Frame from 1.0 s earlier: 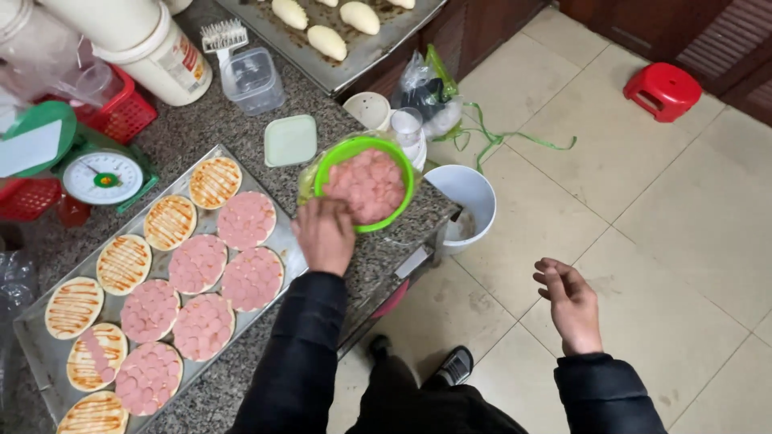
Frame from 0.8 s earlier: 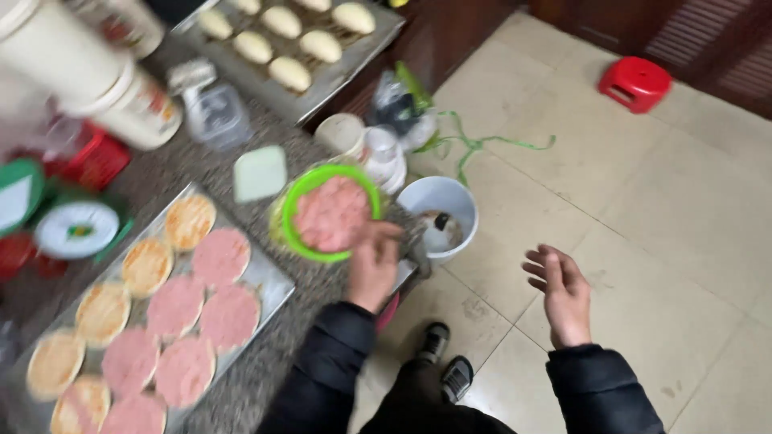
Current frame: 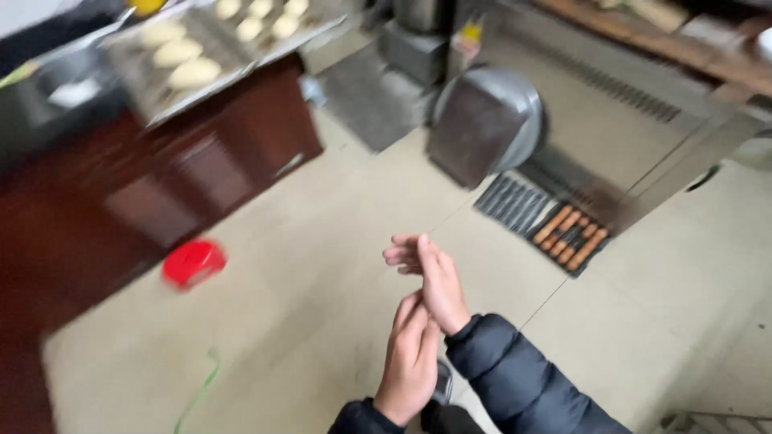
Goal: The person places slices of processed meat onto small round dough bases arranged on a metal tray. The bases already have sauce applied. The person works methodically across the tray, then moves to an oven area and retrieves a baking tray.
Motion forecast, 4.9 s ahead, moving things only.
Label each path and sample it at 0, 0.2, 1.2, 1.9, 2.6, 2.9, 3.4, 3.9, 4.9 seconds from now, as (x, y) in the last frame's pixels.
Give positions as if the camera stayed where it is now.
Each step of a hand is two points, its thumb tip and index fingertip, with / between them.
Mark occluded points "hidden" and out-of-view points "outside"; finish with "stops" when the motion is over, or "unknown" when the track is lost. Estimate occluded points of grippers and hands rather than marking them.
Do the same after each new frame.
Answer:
left hand: (432, 313)/(445, 288) (466, 139)/(472, 133) outside outside outside outside outside outside outside
right hand: (427, 235)/(395, 243) (475, 95)/(452, 99) outside outside outside outside outside outside outside

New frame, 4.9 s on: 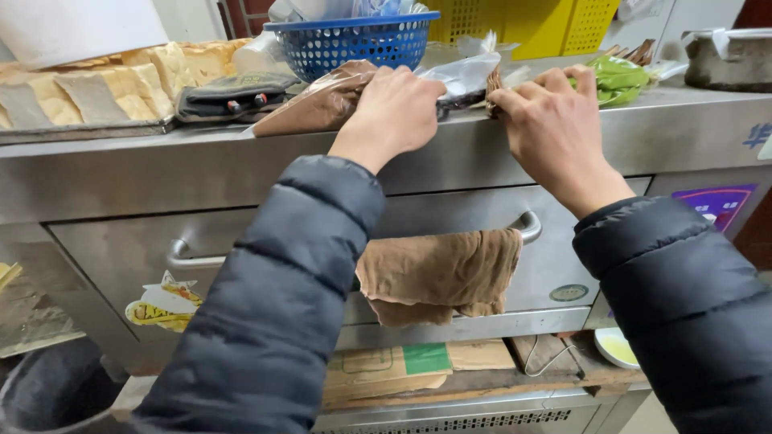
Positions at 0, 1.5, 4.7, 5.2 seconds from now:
newspaper-lined baking tray: (30, 313) (30, 313) outside outside
left hand: (420, 103)/(429, 107) outside/(421, 425) outside outside
right hand: (510, 108)/(496, 97) (408, 346)/(363, 315) unknown

